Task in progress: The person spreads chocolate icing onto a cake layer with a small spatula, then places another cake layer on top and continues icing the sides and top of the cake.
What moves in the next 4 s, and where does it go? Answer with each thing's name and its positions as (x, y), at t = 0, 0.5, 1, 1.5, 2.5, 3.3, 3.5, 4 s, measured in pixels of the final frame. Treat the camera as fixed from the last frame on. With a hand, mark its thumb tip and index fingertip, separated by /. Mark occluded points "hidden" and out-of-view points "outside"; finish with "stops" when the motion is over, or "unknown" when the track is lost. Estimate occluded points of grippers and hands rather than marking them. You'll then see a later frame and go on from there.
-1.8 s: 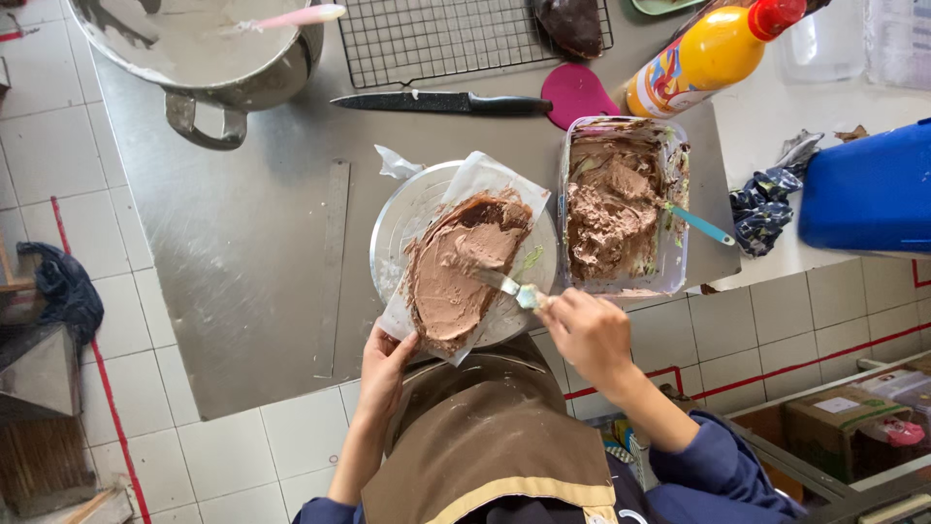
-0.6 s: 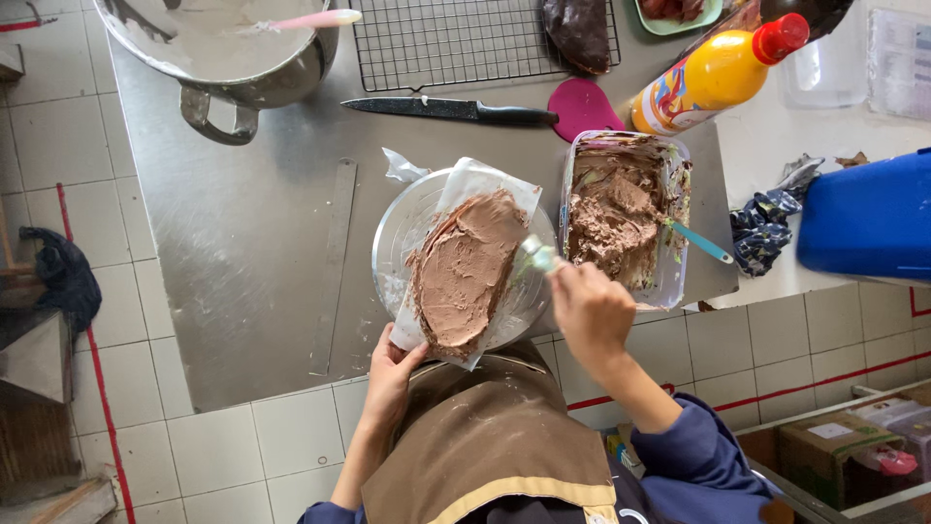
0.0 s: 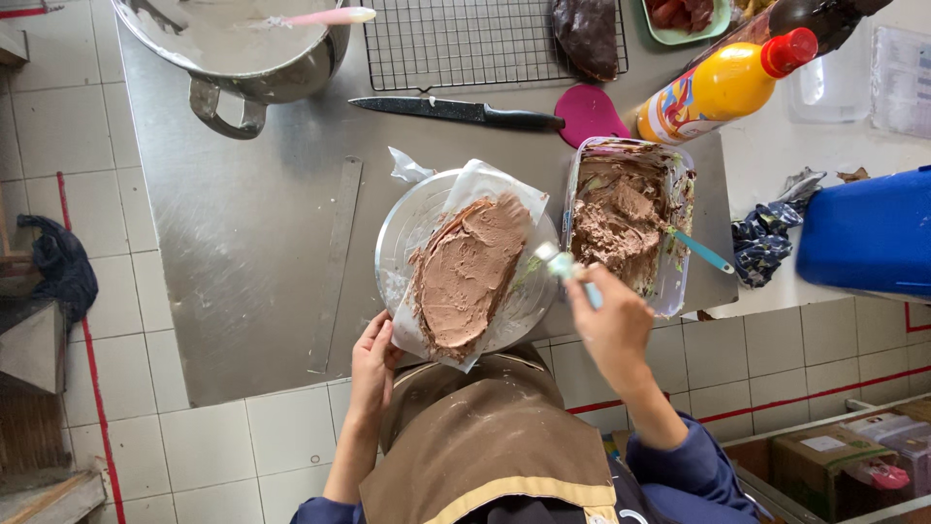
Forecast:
small offset spatula with light blue handle: (559, 263) (529, 259) (534, 291) (509, 327) (492, 333) (525, 271) (526, 277) (552, 278)
left hand: (387, 324)/(398, 309) (397, 327)/(405, 312) (395, 322)/(405, 308) (365, 316)/(391, 303) (370, 314)/(395, 291) (372, 317)/(394, 298) stops
right hand: (570, 281)/(579, 280) (540, 277)/(557, 280) (546, 308)/(554, 307) (526, 343)/(537, 339) (513, 347)/(511, 335) (537, 292)/(550, 291) (538, 295)/(550, 297) (565, 295)/(576, 297)

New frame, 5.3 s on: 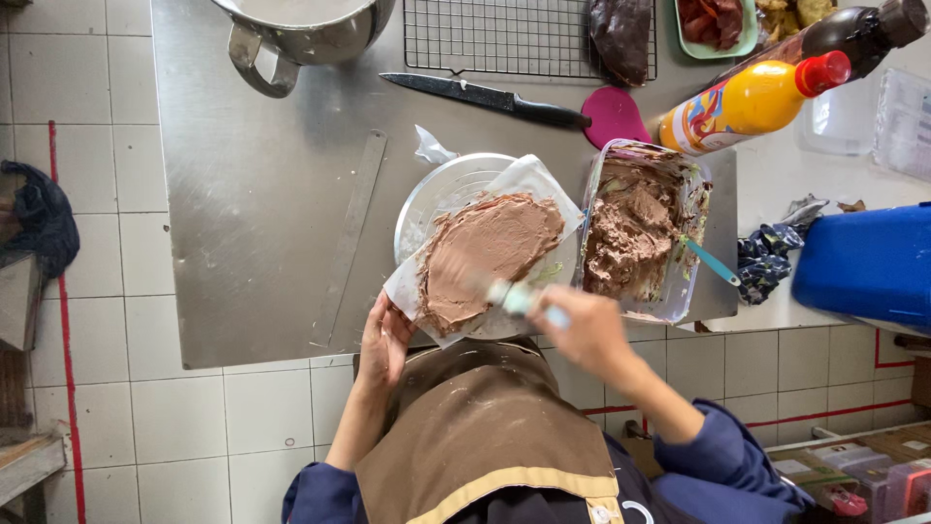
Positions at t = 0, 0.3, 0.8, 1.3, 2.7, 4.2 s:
small offset spatula with light blue handle: (512, 295) (565, 270) (519, 274) hidden hidden (669, 305)
half-round iced cake on parchment paper: (484, 256) (482, 256) (486, 253) (489, 246) (481, 252) (462, 246)
round metal cake turntable: (486, 246) (484, 246) (487, 244) (490, 237) (485, 237) (465, 239)
left hand: (380, 297)/(403, 274) (380, 298)/(401, 274) (382, 294)/(399, 268) (380, 291)/(403, 264) (391, 286)/(407, 266) (367, 272)/(389, 259)
right hand: (530, 314)/(538, 311) (579, 292)/(586, 292) (555, 298)/(554, 284) (486, 305)/(499, 291) (513, 195)/(522, 195) (694, 322)/(688, 326)

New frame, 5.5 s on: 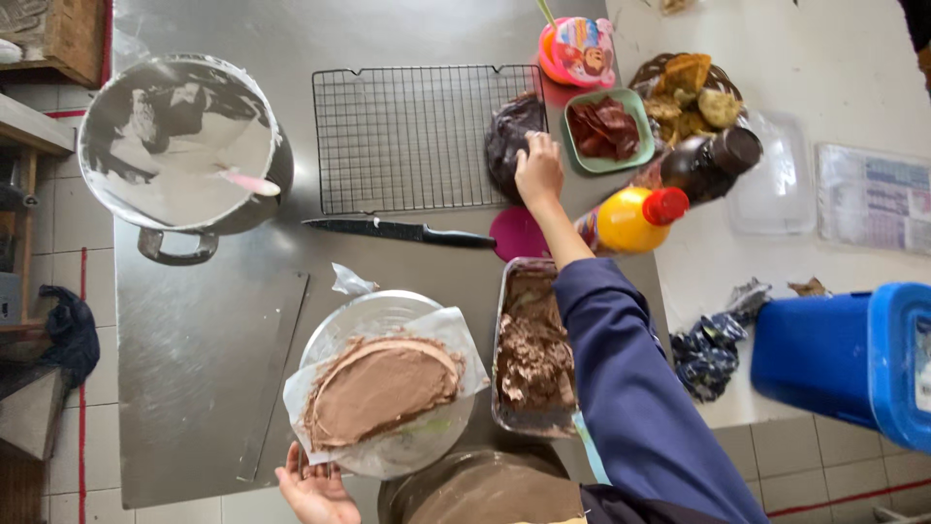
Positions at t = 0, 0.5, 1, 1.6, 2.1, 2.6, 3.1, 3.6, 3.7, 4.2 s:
dark half-round chocolate cake layer: (512, 148) (510, 157) (503, 139) (373, 288) (367, 417) (351, 415) (359, 413) (359, 409) (361, 406) (371, 399)
left hand: (279, 472)/(297, 446) (239, 464)/(259, 455) (161, 460)/(163, 443) (367, 342)/(373, 309) (302, 426)/(309, 415) (273, 438)/(269, 436) (285, 447)/(281, 448) (280, 446)/(276, 449) (286, 450)/(281, 454) (289, 451)/(287, 455)
right hand: (517, 153)/(525, 136) (518, 105)/(527, 96) (501, 131)/(509, 128) (410, 247)/(408, 237) (437, 388)/(439, 385) (413, 392)/(416, 392) (423, 398)/(428, 396) (419, 386)/(423, 386) (422, 393)/(427, 390) (437, 390)/(439, 385)

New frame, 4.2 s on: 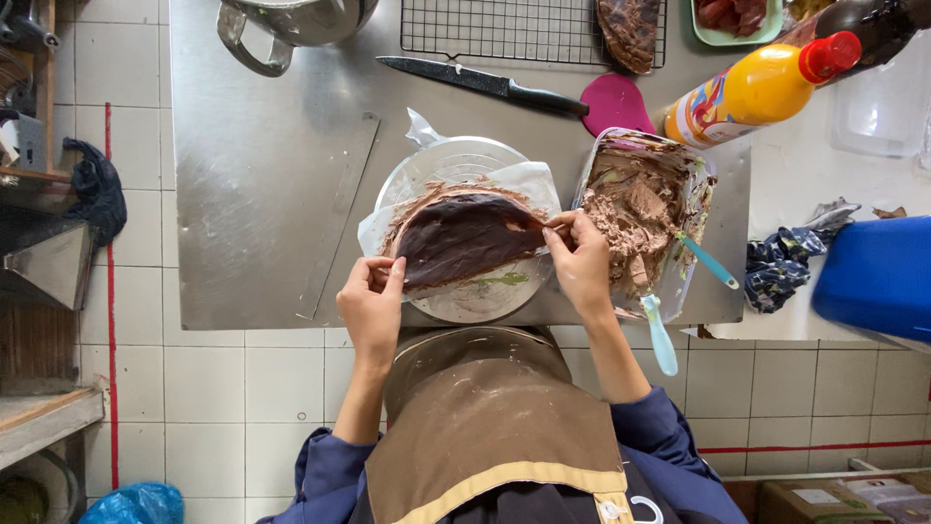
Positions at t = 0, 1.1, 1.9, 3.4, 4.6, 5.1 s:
small offset spatula with light blue handle: (650, 306) (650, 306) (650, 306) (650, 306) (491, 294) (528, 283)
teal-handled silicone spatula: (687, 242) (687, 242) (734, 287) (697, 237) (673, 246) (673, 246)
left hand: (399, 261)/(394, 266) (482, 253)/(464, 205) (624, 311)/(591, 252) (395, 320)/(403, 323) (364, 277)/(392, 271) (378, 291)/(405, 282)
right hand: (546, 230)/(549, 226) (550, 251)/(559, 210) (751, 314)/(753, 298) (702, 261)/(718, 247) (506, 314)/(514, 311) (521, 306)/(532, 299)

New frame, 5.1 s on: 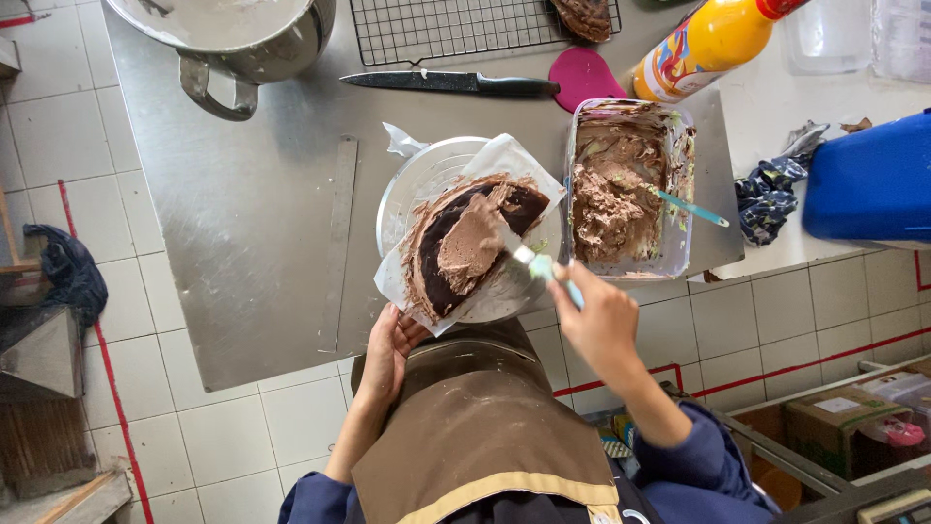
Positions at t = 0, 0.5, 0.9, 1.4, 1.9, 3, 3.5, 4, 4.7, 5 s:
small offset spatula with light blue handle: (537, 263) (523, 269) (489, 305) (507, 278) (487, 304) (515, 249) (510, 264) (543, 240) (539, 245) (548, 241)
left hand: (393, 306)/(414, 290) (387, 304)/(409, 287) (386, 303)/(408, 286) (381, 299)/(402, 281) (379, 300)/(399, 278) (394, 299)/(409, 279) (376, 288)/(403, 272) (382, 295)/(418, 286) (394, 303)/(433, 303) (392, 303)/(430, 303)
right hand: (540, 286)/(548, 277) (535, 295)/(541, 289) (506, 317)/(516, 309) (519, 304)/(526, 300) (508, 316)/(512, 307) (525, 276)/(534, 276) (531, 279)/(540, 279) (551, 266)/(561, 266) (559, 261)/(569, 261) (561, 260)/(569, 259)

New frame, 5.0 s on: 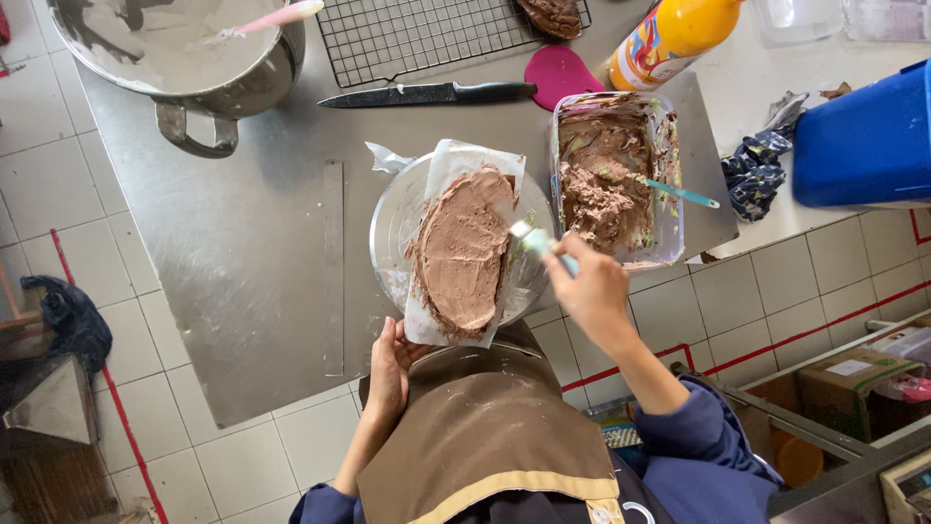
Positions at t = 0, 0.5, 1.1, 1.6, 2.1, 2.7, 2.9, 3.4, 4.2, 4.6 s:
small offset spatula with light blue handle: (534, 240) (492, 265) (517, 298) (555, 254) (532, 272) (479, 327) (555, 271) (521, 286) (521, 264) (533, 265)
left hand: (387, 317)/(424, 313) (378, 313)/(415, 304) (368, 311)/(375, 285) (364, 316)/(360, 286) (360, 313)/(354, 280) (357, 305)/(355, 274) (355, 307)/(355, 276) (352, 307)/(350, 277) (352, 308)/(354, 280) (356, 307)/(359, 281)
right hand: (549, 258)/(556, 256) (513, 278)/(525, 275) (543, 304)/(552, 299) (559, 276)/(567, 274) (538, 296)/(548, 293) (503, 339)/(513, 337) (557, 295)/(568, 298) (533, 310)/(543, 306) (537, 280)/(548, 283) (554, 283)/(566, 278)

